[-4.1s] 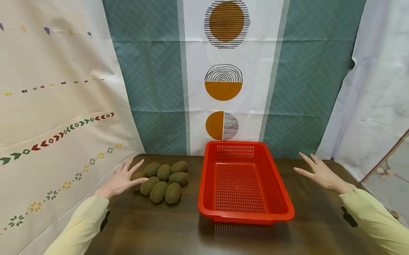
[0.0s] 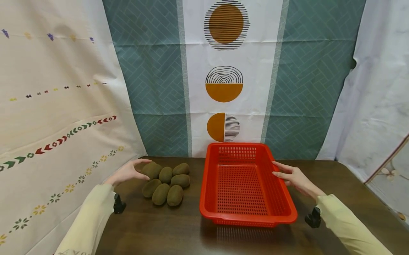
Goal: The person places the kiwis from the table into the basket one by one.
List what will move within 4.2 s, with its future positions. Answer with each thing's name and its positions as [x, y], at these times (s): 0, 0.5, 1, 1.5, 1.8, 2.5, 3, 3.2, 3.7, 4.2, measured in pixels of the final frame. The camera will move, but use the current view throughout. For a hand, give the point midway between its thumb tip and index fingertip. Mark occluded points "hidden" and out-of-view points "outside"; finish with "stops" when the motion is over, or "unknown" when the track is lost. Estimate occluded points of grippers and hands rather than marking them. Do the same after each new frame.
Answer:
brown kiwi: [149, 170] [172, 164] [202, 164] [233, 174] [249, 182] [259, 202] [259, 207] [257, 211] stops
left hand: [148, 170] [170, 164] [199, 164] [232, 173] [248, 182] [258, 201] [258, 207] [259, 206] [256, 187] [218, 161]

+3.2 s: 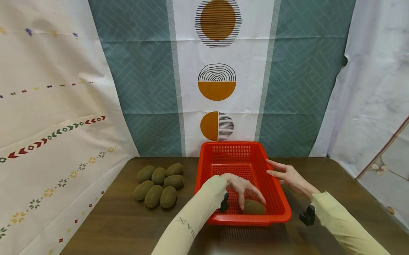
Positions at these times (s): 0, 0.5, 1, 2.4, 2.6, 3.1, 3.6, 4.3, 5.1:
brown kiwi: [143, 191] [143, 191] [143, 191] [143, 191] [142, 190] [140, 192] [138, 181] [178, 161] [233, 172]
left hand: [253, 206] [251, 188] [212, 162] [139, 190] [140, 191] [139, 192] [137, 181] [177, 161] [232, 173]

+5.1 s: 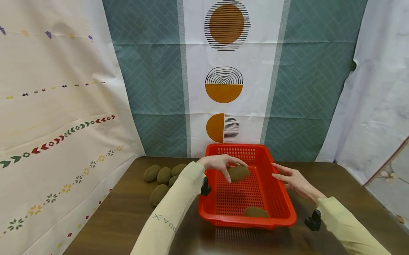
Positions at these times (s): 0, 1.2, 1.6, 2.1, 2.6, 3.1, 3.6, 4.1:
brown kiwi: [238, 174] [254, 199] [252, 197] stops
left hand: [238, 175] [254, 199] [255, 192] [237, 169] [182, 157] [151, 166] [146, 171] [148, 172]

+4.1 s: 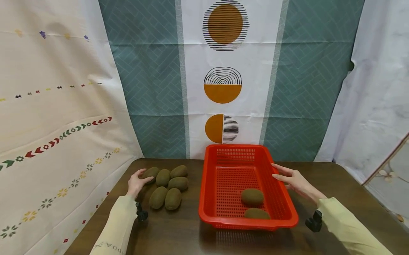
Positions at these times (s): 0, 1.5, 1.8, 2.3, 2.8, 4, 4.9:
brown kiwi: [151, 175] [188, 149] [205, 150] [233, 155] [248, 165] [251, 184] [251, 184]
left hand: [146, 174] [183, 148] [202, 149] [230, 154] [246, 164] [249, 182] [248, 166]

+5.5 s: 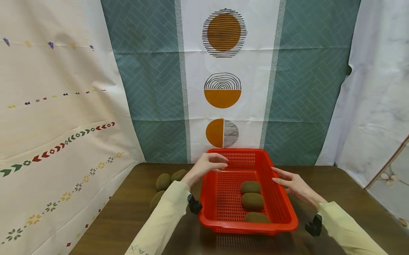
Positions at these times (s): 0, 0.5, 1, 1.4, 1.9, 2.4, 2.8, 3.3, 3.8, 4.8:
brown kiwi: [157, 200] [157, 200] [157, 200] [157, 200] [159, 201] [158, 199] [164, 187] [184, 175] [212, 179] [234, 204]
left hand: [225, 163] [194, 167] [170, 177] [159, 189] [159, 199] [156, 197] [161, 186] [184, 175] [212, 179] [234, 204]

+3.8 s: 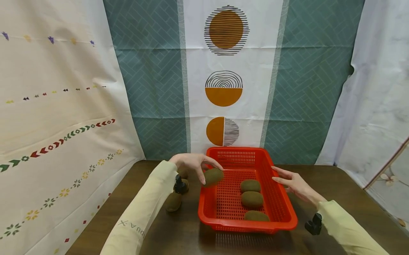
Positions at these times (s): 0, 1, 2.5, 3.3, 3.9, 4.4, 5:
brown kiwi: [213, 177] [234, 202] [230, 208] stops
left hand: [212, 177] [234, 202] [234, 199] [206, 164] [172, 166] [159, 175] [161, 176]

